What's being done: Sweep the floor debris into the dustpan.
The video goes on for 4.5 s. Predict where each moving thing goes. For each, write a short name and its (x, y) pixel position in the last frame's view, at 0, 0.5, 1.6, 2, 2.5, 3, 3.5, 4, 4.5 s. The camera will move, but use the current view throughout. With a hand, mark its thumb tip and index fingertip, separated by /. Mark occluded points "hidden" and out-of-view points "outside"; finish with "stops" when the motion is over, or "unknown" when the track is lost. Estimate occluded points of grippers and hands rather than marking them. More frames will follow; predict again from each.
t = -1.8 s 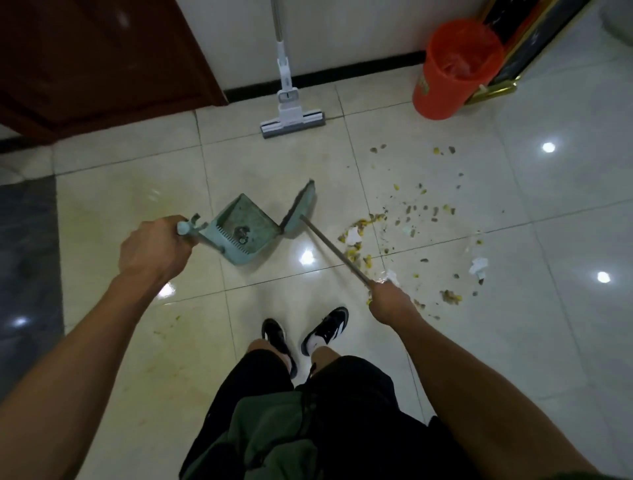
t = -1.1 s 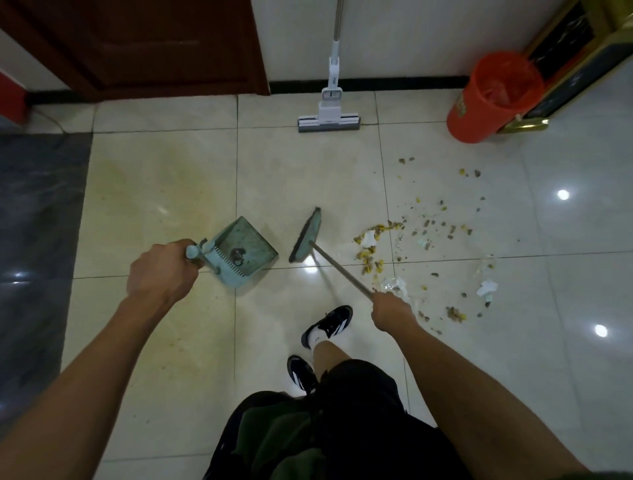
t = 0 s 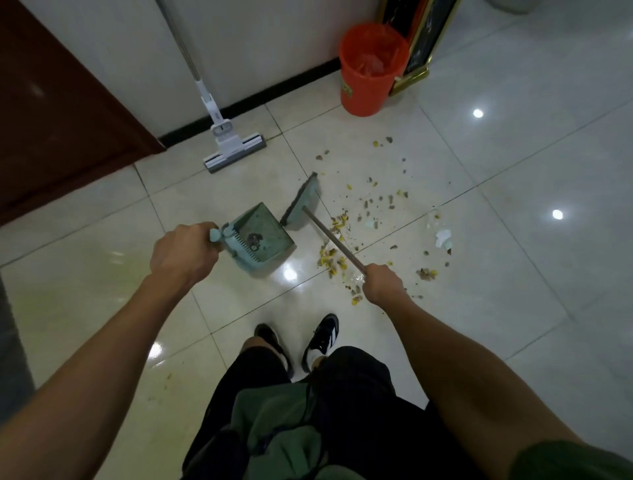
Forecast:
teal long-handled dustpan: (258, 240) (229, 159) (306, 159) (315, 140) (282, 75) (289, 71) (323, 111) (333, 107) (338, 37)
teal broom with metal handle: (302, 202) (271, 133) (358, 185) (367, 141) (326, 66) (344, 87) (371, 168) (388, 139) (388, 44)
food scraps and paper debris: (376, 233) (376, 233) (376, 233) (376, 233) (376, 233) (376, 233) (367, 250) (379, 242) (379, 242)
left hand: (220, 242)/(214, 242) (197, 162)/(196, 161) (284, 148)/(283, 146) (284, 122)/(285, 122) (257, 60)/(254, 63) (271, 58)/(271, 60) (302, 92)/(304, 90) (315, 79)/(318, 82) (318, 15)/(315, 14)
right hand: (370, 281)/(368, 275) (322, 207)/(322, 207) (359, 261)/(362, 261) (369, 240)/(371, 236) (332, 142)/(333, 140) (337, 157)/(339, 161) (340, 241)/(341, 244) (346, 219)/(348, 221) (367, 118)/(368, 122)

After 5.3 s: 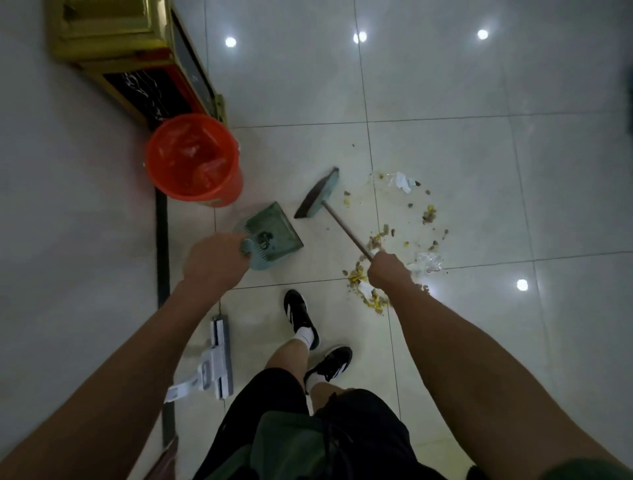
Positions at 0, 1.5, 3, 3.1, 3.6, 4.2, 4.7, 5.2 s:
teal long-handled dustpan: (271, 236) (312, 157) (356, 222) (360, 217) (391, 135) (405, 121) (401, 189) (342, 205)
teal broom with metal handle: (318, 194) (357, 108) (416, 232) (423, 217) (447, 125) (462, 137) (444, 229) (411, 219)
food scraps and paper debris: (393, 247) (393, 247) (403, 268) (402, 261) (402, 261) (402, 261) (429, 258) (410, 278)
left hand: (242, 248)/(238, 254) (288, 148)/(278, 151) (334, 196)/(333, 196) (337, 191)/(337, 192) (361, 108)/(357, 110) (375, 97)/(373, 95) (376, 157)/(370, 157) (313, 167)/(311, 169)
right hand: (377, 269)/(377, 266) (385, 205)/(384, 208) (401, 335)/(400, 330) (404, 325)/(403, 318) (426, 220)/(424, 219) (436, 212)/(435, 216) (392, 295)/(389, 297) (370, 324)/(369, 316)

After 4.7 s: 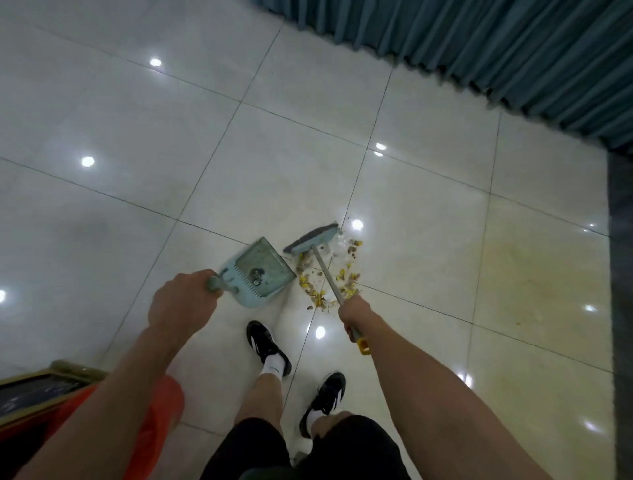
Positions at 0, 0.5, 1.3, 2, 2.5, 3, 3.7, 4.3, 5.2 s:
teal long-handled dustpan: (258, 273) (245, 344) (243, 345) (299, 338) (305, 315) (303, 312) (292, 322) (271, 328) (225, 312)
teal broom with metal handle: (312, 240) (289, 269) (294, 278) (338, 247) (364, 219) (369, 257) (307, 296) (288, 286) (273, 248)
food scraps and paper debris: (330, 269) (341, 294) (338, 286) (350, 285) (350, 285) (348, 282) (300, 313) (278, 319) (261, 307)
left hand: (216, 285)/(213, 288) (192, 363)/(192, 363) (199, 355)/(205, 350) (264, 330)/(262, 334) (272, 324)/(270, 329) (268, 321)/(267, 323) (263, 335)/(260, 339) (232, 337)/(231, 336) (191, 320)/(181, 323)
right hand: (349, 315)/(349, 316) (365, 353)/(359, 345) (372, 349)/(367, 341) (405, 382)/(404, 375) (402, 336)/(403, 329) (401, 341)/(400, 335) (367, 392)/(364, 393) (376, 398)/(368, 384) (301, 326)/(300, 318)

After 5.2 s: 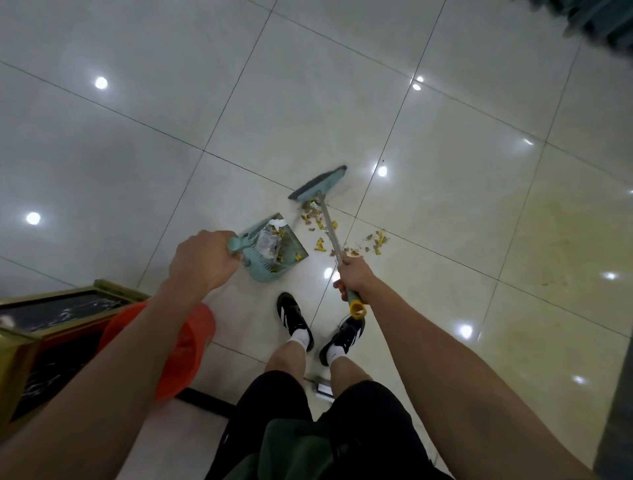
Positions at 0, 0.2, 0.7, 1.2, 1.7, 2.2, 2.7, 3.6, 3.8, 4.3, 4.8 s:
teal long-handled dustpan: (271, 247) (273, 244) (317, 272) (326, 298) (322, 298) (316, 297) (289, 300) (249, 289) (246, 288) (256, 288) (267, 286)
teal broom with metal handle: (318, 185) (320, 198) (364, 247) (407, 224) (411, 255) (339, 271) (311, 271) (312, 210) (296, 212) (316, 257) (342, 225)
food scraps and paper debris: (279, 243) (279, 243) (279, 243) (279, 243) (279, 243) (317, 287) (293, 289) (254, 286) (250, 282) (260, 284) (270, 282)
left hand: (237, 252)/(228, 254) (241, 251)/(234, 251) (281, 269)/(279, 272) (295, 280)/(293, 277) (287, 278)/(286, 277) (288, 276)/(282, 278) (262, 286)/(255, 286) (203, 285)/(194, 286) (196, 289)/(190, 286) (221, 276)/(216, 274) (227, 273)/(222, 274)
right hand: (344, 267)/(341, 259) (358, 292)/(353, 283) (402, 349)/(394, 340) (431, 378)/(429, 373) (425, 359)/(426, 351) (370, 385)/(369, 381) (375, 394)/(368, 382) (335, 332)/(329, 331) (320, 311)/(318, 305) (339, 367)/(337, 357) (353, 342)/(354, 324)

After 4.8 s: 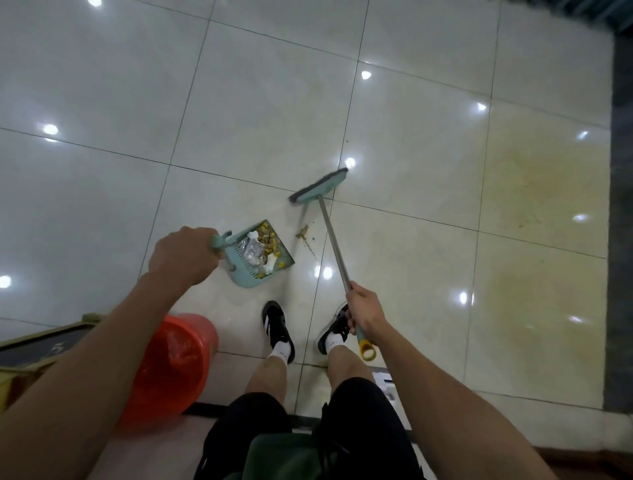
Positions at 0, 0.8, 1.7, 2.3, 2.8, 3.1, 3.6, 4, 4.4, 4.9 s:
teal long-handled dustpan: (257, 254) (273, 236) (271, 259) (247, 281) (263, 275) (270, 276) (268, 272) (260, 276) (253, 286) (261, 297)
teal broom with metal handle: (318, 187) (338, 134) (326, 232) (295, 226) (320, 225) (342, 181) (314, 232) (280, 238) (298, 226) (313, 221)
food scraps and paper debris: (260, 250) (275, 234) (272, 253) (248, 274) (264, 269) (271, 271) (270, 267) (262, 268) (255, 280) (261, 289)
left hand: (215, 248)/(210, 251) (247, 242)/(241, 242) (244, 246)/(240, 247) (201, 274)/(198, 276) (221, 267)/(218, 268) (226, 266)/(221, 267) (229, 264)/(225, 268) (227, 269)/(222, 273) (214, 281)/(207, 280) (207, 303)/(204, 305)
right hand: (352, 295)/(350, 280) (346, 202)/(340, 197) (364, 338)/(353, 337) (349, 317)/(345, 313) (377, 333)/(374, 323) (390, 330)/(385, 311) (359, 344)/(359, 337) (358, 358)/(354, 340) (381, 346)/(378, 329) (406, 330)/(400, 317)

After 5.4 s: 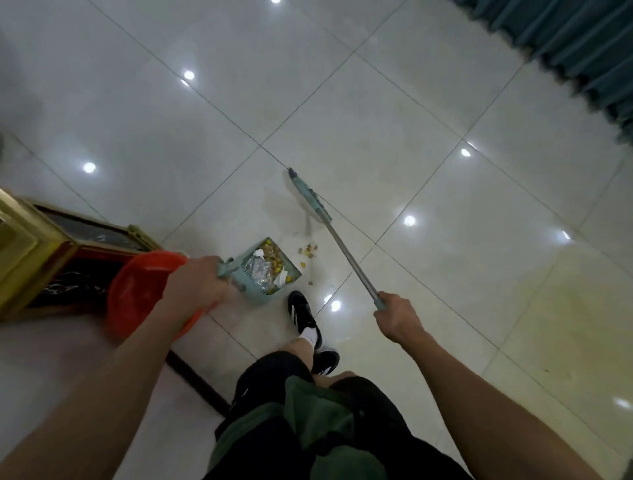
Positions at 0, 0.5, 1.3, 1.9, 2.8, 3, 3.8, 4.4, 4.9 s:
teal long-handled dustpan: (265, 271) (274, 264) (299, 279) (342, 306) (334, 302) (340, 303) (430, 299) (410, 291) (398, 280)
teal broom with metal handle: (311, 196) (280, 180) (279, 208) (315, 227) (259, 245) (248, 241) (376, 258) (287, 246) (285, 257)
food scraps and paper debris: (268, 267) (275, 258) (293, 274) (335, 302) (329, 302) (335, 303) (427, 299) (406, 292) (393, 281)
left hand: (227, 277)/(218, 284) (236, 308)/(234, 301) (339, 369)/(338, 371) (427, 401)/(420, 403) (420, 359)/(411, 364) (432, 355)/(424, 362) (503, 343)/(495, 347) (479, 325)/(477, 326) (463, 313)/(458, 317)
right hand: (381, 310)/(378, 301) (387, 249)/(382, 250) (401, 208)/(388, 203) (441, 215)/(423, 206) (339, 196)/(336, 194) (327, 192)/(320, 191) (445, 186)/(438, 187) (364, 183)/(354, 187) (347, 200)/(337, 202)

